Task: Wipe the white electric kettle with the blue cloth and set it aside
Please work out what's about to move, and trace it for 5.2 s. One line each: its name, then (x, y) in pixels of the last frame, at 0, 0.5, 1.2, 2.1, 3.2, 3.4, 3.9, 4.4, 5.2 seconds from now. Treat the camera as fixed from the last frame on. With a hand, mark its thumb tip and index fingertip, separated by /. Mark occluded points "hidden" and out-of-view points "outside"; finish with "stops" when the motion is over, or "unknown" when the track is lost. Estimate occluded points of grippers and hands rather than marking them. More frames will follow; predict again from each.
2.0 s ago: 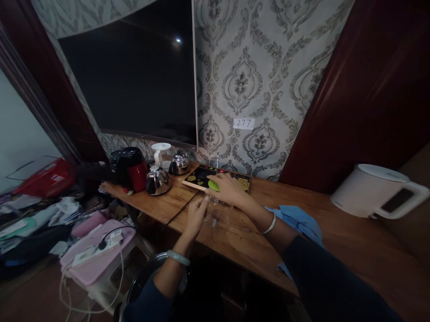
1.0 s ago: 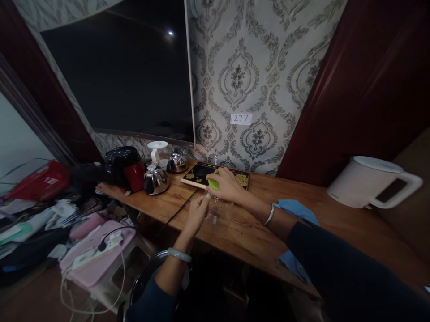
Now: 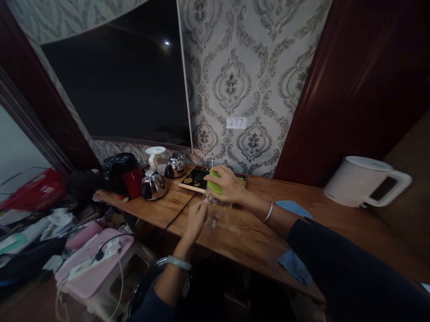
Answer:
green round lid: (215, 184) (255, 216) (228, 255) (162, 201) stops
clear glass pitcher: (218, 211) (219, 200) (218, 199) (216, 196) (217, 196) (217, 196) (219, 199) stops
left hand: (208, 198)/(203, 213) (212, 196)/(210, 211) (242, 281)/(230, 233) (169, 200)/(161, 196) (172, 204)/(164, 196) (170, 202)/(163, 197) (203, 207)/(196, 194) (218, 214)/(208, 195) (213, 222)/(203, 204)
right hand: (206, 190)/(204, 179) (261, 202)/(252, 199) (231, 235)/(219, 241) (216, 213)/(219, 206) (230, 192)/(233, 200) (231, 191)/(234, 201) (227, 212)/(232, 200) (222, 216)/(226, 201) (222, 223)/(226, 209)

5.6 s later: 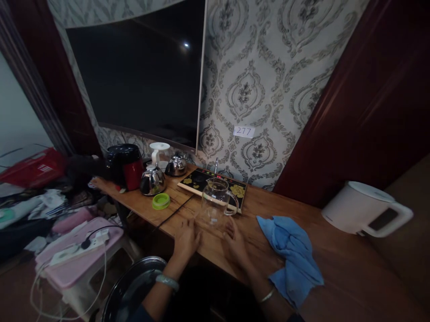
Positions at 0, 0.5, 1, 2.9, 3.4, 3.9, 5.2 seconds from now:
left hand: (197, 232)/(195, 219) (202, 222)/(198, 205) (209, 224)/(205, 202) (212, 174)/(211, 170) (199, 180)/(202, 179) (213, 224)/(205, 202) (187, 213)/(189, 224)
right hand: (224, 232)/(227, 216) (227, 220)/(229, 208) (225, 218)/(225, 208) (231, 231)/(227, 229) (230, 231)/(231, 220) (220, 230)/(222, 215) (223, 232)/(222, 218)

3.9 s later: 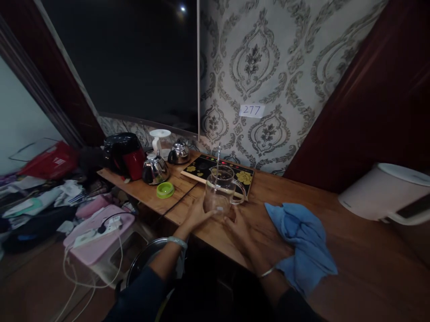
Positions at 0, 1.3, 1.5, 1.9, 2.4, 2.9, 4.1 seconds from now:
green round lid: (165, 190) (165, 190) (165, 190) (167, 189) (167, 187) (185, 200) (191, 202)
left hand: (217, 211)/(209, 190) (189, 202)/(193, 212) (172, 195)/(174, 197) (173, 193)/(163, 185) (170, 189)/(165, 182) (185, 203)/(184, 196) (192, 207)/(188, 197)

